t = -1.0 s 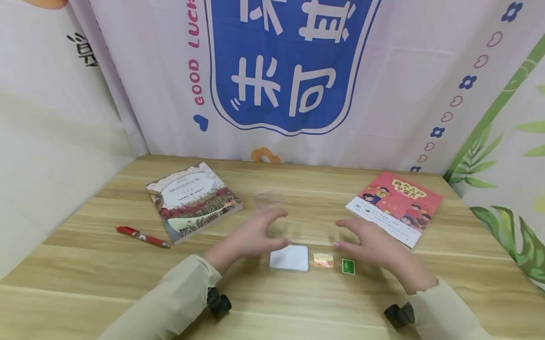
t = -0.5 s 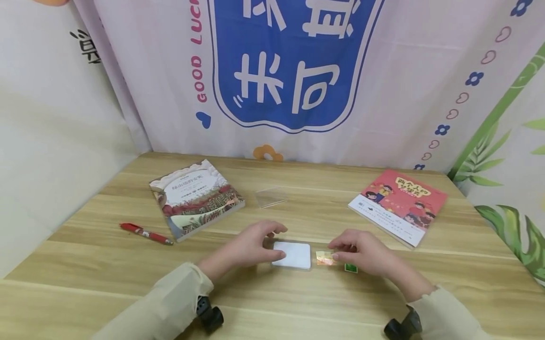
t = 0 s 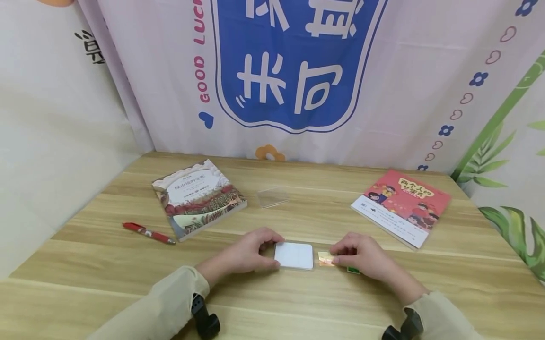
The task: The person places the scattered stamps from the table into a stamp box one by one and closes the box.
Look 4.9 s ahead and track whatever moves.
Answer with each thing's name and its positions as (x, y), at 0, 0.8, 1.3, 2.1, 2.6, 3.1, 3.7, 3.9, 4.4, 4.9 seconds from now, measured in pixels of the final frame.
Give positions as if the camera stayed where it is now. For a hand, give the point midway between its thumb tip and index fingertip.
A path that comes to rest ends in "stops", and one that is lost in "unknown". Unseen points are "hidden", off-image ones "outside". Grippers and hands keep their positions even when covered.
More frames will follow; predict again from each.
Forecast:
orange-yellow stamp: (327, 259) (328, 257) (330, 253) (310, 249) (296, 254) (288, 255) stops
right hand: (323, 255) (324, 255) (328, 248) (310, 243) (294, 248) (287, 248) (286, 248) (288, 244) (309, 240) (330, 249)

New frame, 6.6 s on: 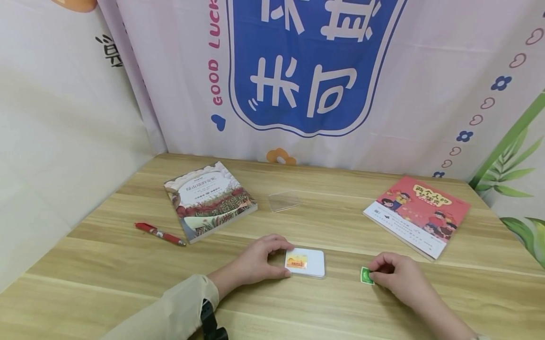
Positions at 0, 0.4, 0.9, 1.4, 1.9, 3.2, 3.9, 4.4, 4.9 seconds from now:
green stamp: (367, 276) (367, 273) (364, 267) (351, 263) (339, 260) (317, 261) (317, 262) stops
right hand: (362, 273) (362, 268) (360, 264) (347, 259) (335, 256) (311, 258) (310, 257) (312, 223) (292, 201)

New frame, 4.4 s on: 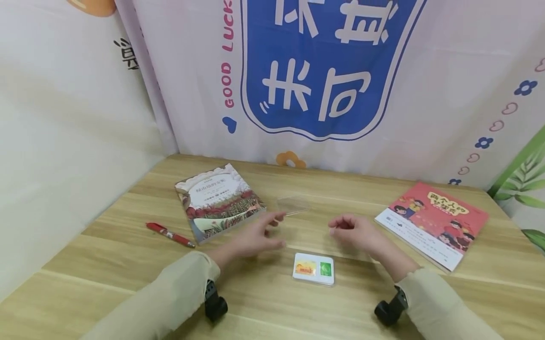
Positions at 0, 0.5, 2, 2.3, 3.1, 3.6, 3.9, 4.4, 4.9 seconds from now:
clear plastic box lid: (294, 206) (294, 206) (297, 210) (301, 211) (312, 226) (313, 249) (312, 264) (311, 269) (311, 272)
left hand: (279, 227) (275, 204) (282, 207) (287, 208) (293, 222) (295, 243) (292, 257) (291, 264) (292, 268)
right hand: (322, 228) (302, 205) (299, 204) (305, 204) (313, 222) (313, 250) (312, 261) (309, 269) (306, 272)

